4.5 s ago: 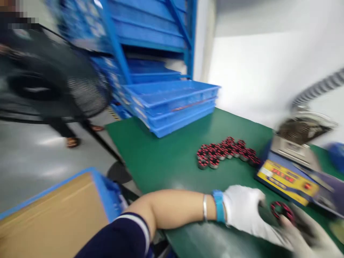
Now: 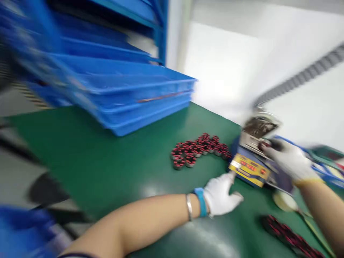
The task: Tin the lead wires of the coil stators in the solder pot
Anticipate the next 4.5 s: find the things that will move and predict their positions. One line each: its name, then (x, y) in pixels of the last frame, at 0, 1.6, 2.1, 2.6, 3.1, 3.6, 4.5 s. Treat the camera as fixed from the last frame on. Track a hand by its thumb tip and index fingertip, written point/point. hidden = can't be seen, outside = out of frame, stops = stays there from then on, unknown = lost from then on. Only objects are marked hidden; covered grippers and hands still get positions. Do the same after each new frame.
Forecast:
black stator with red coils: hidden (264, 139) outside outside outside stops
black stator with red coils: hidden (192, 162) (196, 162) (200, 163) (204, 163) (221, 184) (236, 202)
left hand: (244, 198)/(236, 175) (239, 196)/(237, 179) (231, 190)/(218, 180) (214, 188)/(212, 168) (208, 172)/(206, 159) (230, 188)/(222, 178) (231, 206)/(242, 193)

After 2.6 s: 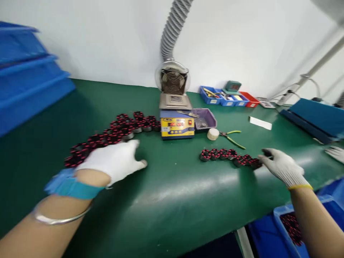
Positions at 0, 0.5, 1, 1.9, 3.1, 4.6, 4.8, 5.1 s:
black stator with red coils: (267, 158) (253, 161) (253, 161) (253, 161) (253, 161) hidden hidden hidden
black stator with red coils: (119, 150) (126, 147) (151, 155) (166, 160) (173, 147) (173, 82) (171, 84) (170, 87)
left hand: (147, 163)/(141, 145) (134, 153)/(129, 141) (158, 153)/(152, 148) (166, 166)/(171, 149) (152, 152)/(154, 158) (165, 151)/(166, 153) (165, 150)/(166, 151) (166, 150)/(167, 150)
right hand: (256, 156)/(257, 151) (164, 171)/(158, 161) (165, 170)/(163, 149) (168, 160)/(168, 155) (171, 151)/(175, 145) (175, 87)/(179, 80) unknown

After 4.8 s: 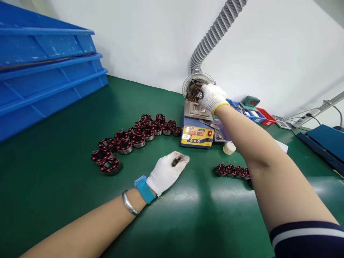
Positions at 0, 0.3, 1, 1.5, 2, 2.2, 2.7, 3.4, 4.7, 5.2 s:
black stator with red coils: (201, 96) (198, 98) (180, 120) (193, 102) (197, 98) (199, 92) (164, 141) (195, 105) (202, 100) (256, 145)
left hand: (187, 160)/(186, 161) (187, 160)/(187, 159) (182, 151)/(171, 135) (188, 158)/(182, 144) (189, 159)/(184, 146) (189, 158)/(184, 145) (177, 152)/(167, 139) (189, 160)/(175, 138) (190, 161)/(182, 143) (177, 151)/(166, 138)

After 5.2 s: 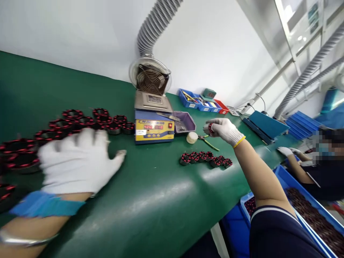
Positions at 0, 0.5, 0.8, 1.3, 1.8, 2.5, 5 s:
black stator with red coils: (212, 129) (234, 164) (231, 164) (231, 164) (231, 164) (231, 164) hidden
black stator with red coils: (70, 136) (121, 153) (143, 161) (145, 165) (146, 171) (157, 158) hidden
right hand: (211, 128)/(207, 123) (236, 165)/(231, 162) (199, 168)/(196, 156) (155, 172)/(155, 152) (149, 169)/(152, 158) (157, 163)/(162, 150) unknown

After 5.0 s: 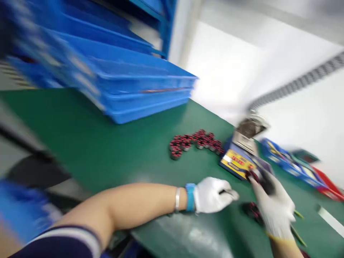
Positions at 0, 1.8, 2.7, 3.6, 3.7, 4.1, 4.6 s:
left hand: (237, 195)/(235, 201) (227, 173)/(222, 160) (226, 176)/(223, 164) (227, 179)/(225, 170) (228, 179)/(225, 170) (228, 178)/(226, 169) (216, 162)/(214, 148)

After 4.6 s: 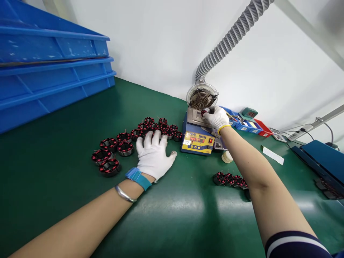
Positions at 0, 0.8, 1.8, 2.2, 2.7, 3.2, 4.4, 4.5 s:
black stator with red coils: (206, 113) (228, 138) (252, 208) stops
black stator with red coils: (150, 136) (163, 147) (183, 172) (185, 171) (193, 168) (193, 169) (212, 123) (213, 113)
left hand: (174, 151)/(167, 136) (174, 151)/(165, 139) (185, 176)/(186, 162) (186, 175)/(188, 157) (177, 161)/(176, 165) (173, 156)/(172, 166) (185, 164)/(183, 166) (186, 164)/(184, 168)
right hand: (205, 113)/(207, 111) (225, 138)/(219, 133) (185, 172)/(184, 164) (185, 175)/(188, 161) (192, 174)/(196, 158) (192, 175)/(195, 159) (212, 127)/(213, 116) (213, 116)/(213, 108)

